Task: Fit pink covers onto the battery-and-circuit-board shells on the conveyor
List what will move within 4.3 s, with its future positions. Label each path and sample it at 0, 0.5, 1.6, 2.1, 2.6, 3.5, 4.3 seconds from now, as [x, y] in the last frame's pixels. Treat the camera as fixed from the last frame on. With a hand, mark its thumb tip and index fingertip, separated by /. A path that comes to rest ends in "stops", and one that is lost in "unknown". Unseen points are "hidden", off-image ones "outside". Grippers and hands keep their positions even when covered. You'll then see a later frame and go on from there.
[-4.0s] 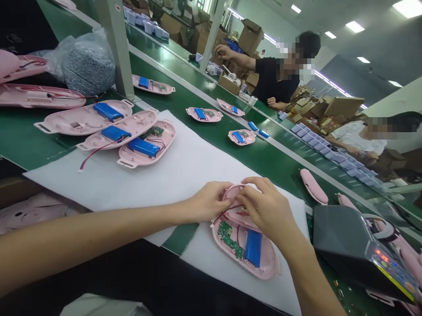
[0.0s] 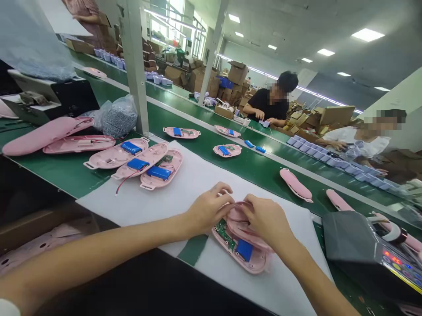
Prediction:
pink shell with battery and circuit board: [240, 245] [240, 245] [240, 245] [240, 245] [240, 245] [240, 245] [226, 243]
pink oval cover: [248, 226] [247, 218] [233, 211] [237, 213] [241, 215] [238, 217] [220, 227]
left hand: [231, 205]/[232, 209] [233, 207]/[237, 210] [236, 203]/[228, 197] unknown
right hand: [243, 206]/[243, 213] [239, 196]/[230, 198] [403, 280]/[384, 279] [403, 283]/[385, 283] [294, 227]/[292, 229] [227, 200]/[238, 206] [229, 244]/[229, 216]

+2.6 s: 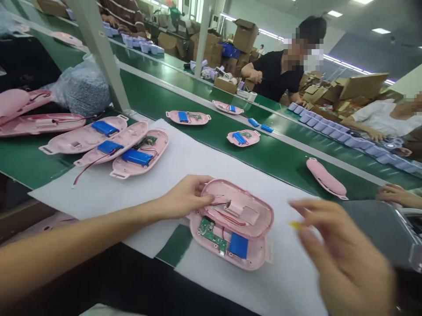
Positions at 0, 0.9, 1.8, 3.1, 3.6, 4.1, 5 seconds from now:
pink shell with battery and circuit board: [228, 243] [228, 243] [214, 241] hidden hidden hidden hidden
pink oval cover: [236, 207] [231, 207] [212, 221] [328, 177] stops
pink shell with battery and circuit board: [243, 138] [243, 138] [243, 138] hidden [241, 227] [243, 233] [231, 241]
pink oval cover: hidden hidden hidden outside outside outside [237, 219]
left hand: [220, 202]/[224, 196] [209, 199]/[220, 195] [181, 231]/[222, 219] unknown
right hand: [305, 232]/[301, 233] [218, 191]/[231, 197] [220, 240]/[221, 208] outside unknown

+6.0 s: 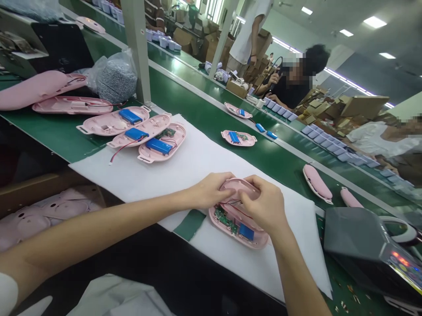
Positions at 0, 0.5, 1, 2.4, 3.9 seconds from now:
pink shell with battery and circuit board: [237, 228] [237, 228] [237, 228] [237, 228] [293, 159]
pink oval cover: [240, 200] [247, 199] [254, 197] [242, 192] [297, 157]
pink shell with battery and circuit board: [239, 138] [239, 138] [239, 138] [239, 138] [264, 148]
right hand: [242, 191]/[241, 186] outside/[380, 282] unknown

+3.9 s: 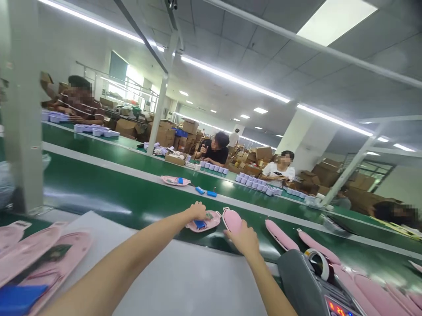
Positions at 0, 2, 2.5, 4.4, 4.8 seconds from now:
pink shell with battery and circuit board: [231, 224] [257, 249] stops
pink oval cover: [233, 220] [256, 244] stops
pink shell with battery and circuit board: [203, 222] outside outside stops
left hand: [215, 214]/[211, 211] outside outside outside outside
right hand: [228, 235]/[242, 227] outside outside outside outside

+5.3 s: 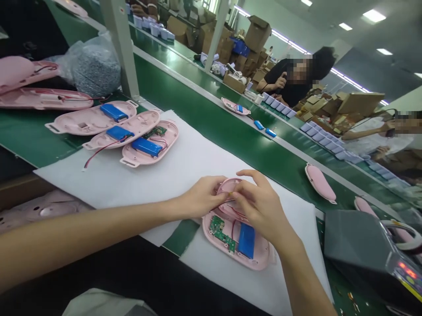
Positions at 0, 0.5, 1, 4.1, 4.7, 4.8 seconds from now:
pink oval cover: [236, 200] [239, 199] [241, 193] [281, 154] stops
pink shell with battery and circuit board: [150, 145] [150, 145] [150, 145] [197, 144] [224, 221] [227, 223]
left hand: [234, 194]/[234, 197] [229, 194]/[229, 196] [229, 191]/[224, 189] [224, 129]/[213, 130] [234, 197]/[224, 199] [233, 202]/[227, 203]
right hand: [240, 190]/[236, 196] [235, 189]/[242, 196] [250, 202]/[251, 206] unknown

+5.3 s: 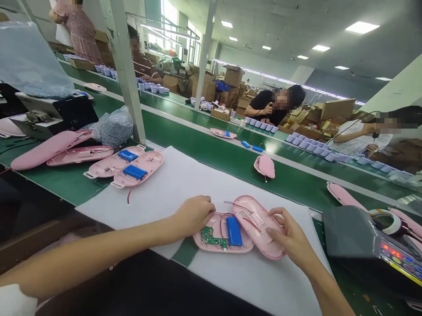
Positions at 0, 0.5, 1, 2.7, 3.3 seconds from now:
pink shell with battery and circuit board: [223, 233] [231, 235] stops
pink oval cover: [258, 226] [252, 213] [236, 212] hidden [221, 202]
left hand: [210, 213]/[212, 217] [221, 203]/[223, 204] [219, 200]/[216, 195] unknown
right hand: [266, 227]/[265, 217] [268, 215]/[259, 204] [252, 210]/[243, 201] [399, 286]/[403, 295] [224, 194]/[223, 201]

